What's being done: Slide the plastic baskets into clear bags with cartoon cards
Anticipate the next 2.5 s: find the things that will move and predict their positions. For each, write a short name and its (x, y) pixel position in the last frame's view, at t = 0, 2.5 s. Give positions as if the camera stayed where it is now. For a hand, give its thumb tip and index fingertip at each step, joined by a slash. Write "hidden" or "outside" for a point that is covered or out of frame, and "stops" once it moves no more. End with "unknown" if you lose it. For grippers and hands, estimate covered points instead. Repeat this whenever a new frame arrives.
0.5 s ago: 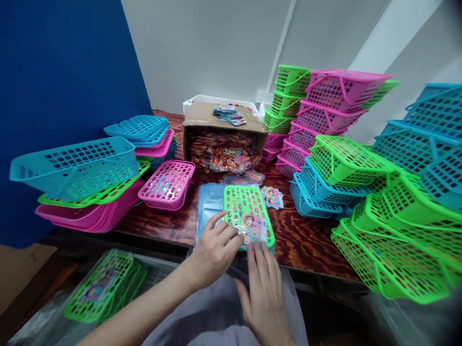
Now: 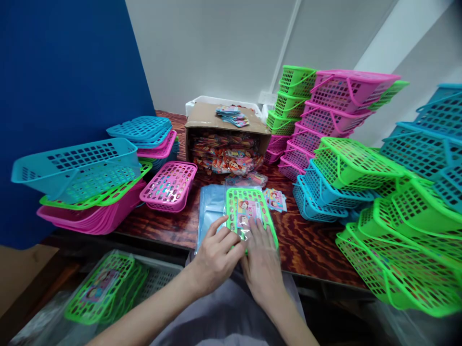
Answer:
green lidded plastic basket: (250, 217) (170, 285)
clear plastic bag: (250, 225) (174, 275)
cartoon card: (250, 216) (168, 267)
left hand: (241, 245)/(246, 249) (108, 334)/(125, 297)
right hand: (240, 246)/(244, 224) (179, 254)/(182, 244)

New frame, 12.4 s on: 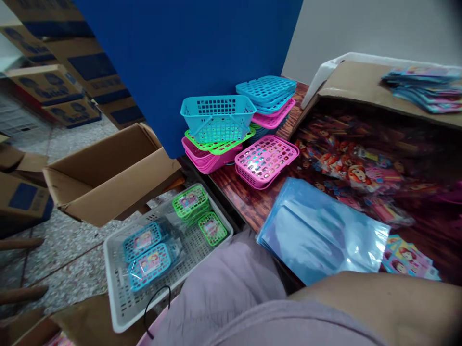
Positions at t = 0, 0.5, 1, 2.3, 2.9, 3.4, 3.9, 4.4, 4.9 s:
green lidded plastic basket: hidden hidden outside hidden hidden outside outside outside (314, 338)

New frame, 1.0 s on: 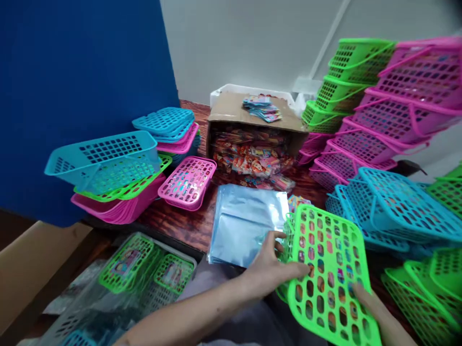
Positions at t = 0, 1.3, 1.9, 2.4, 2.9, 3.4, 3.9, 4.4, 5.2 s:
green lidded plastic basket: (325, 272) hidden hidden (325, 344) (310, 332) (290, 332) (262, 322) (255, 326) (254, 306)
left hand: (309, 266)/(287, 238) (244, 273)/(245, 256) (246, 252)/(242, 252) (243, 244)/(244, 244) (234, 251)/(245, 248) (243, 239)/(241, 245) (245, 231)/(243, 234) (246, 234)/(244, 236) (251, 227)/(246, 230)

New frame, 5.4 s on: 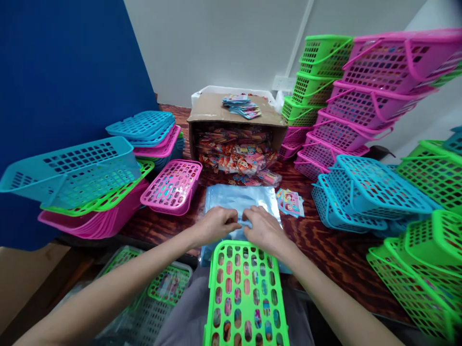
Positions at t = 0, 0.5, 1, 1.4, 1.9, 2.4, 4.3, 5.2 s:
green lidded plastic basket: (245, 296) (245, 296) (245, 296) (245, 296) (245, 296) (245, 296) outside (246, 331)
clear plastic bag: (243, 217) (241, 219) (242, 221) (242, 217) (245, 217) (245, 217) (260, 233) (246, 302)
left hand: (239, 226)/(233, 229) (237, 230)/(235, 232) (236, 230)/(233, 233) (221, 232)/(221, 236) (214, 245)/(214, 251) (207, 250)/(209, 253) (238, 322)/(220, 257) (198, 278)/(221, 272)
right hand: (246, 226)/(243, 222) (242, 227)/(247, 225) (268, 230)/(263, 226) (276, 241)/(274, 243) (279, 262)/(274, 257) (271, 272)/(266, 266) (294, 305)/(283, 268) outside/(272, 312)

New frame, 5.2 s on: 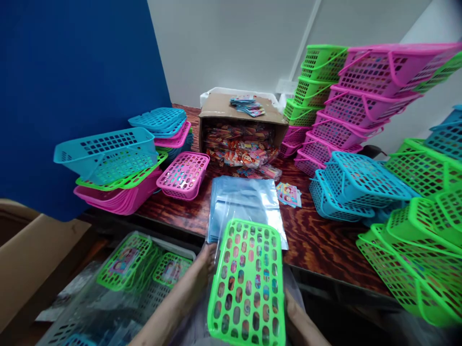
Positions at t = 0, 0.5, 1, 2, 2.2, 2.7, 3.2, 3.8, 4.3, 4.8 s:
green lidded plastic basket: (248, 282) (249, 280) (255, 219) (258, 208) (256, 203) (258, 208) (257, 205) stops
clear plastic bag: (248, 264) (249, 262) (256, 212) (258, 205) (256, 203) (258, 207) stops
left hand: (207, 244)/(226, 244) (220, 275)/(233, 258) (230, 210)/(248, 212) (252, 236)/(245, 222) (252, 231)/(246, 217) (256, 243)/(244, 215) (250, 228)/(244, 217) (248, 225)/(242, 219) (246, 224)/(239, 216) (226, 241)/(217, 214)

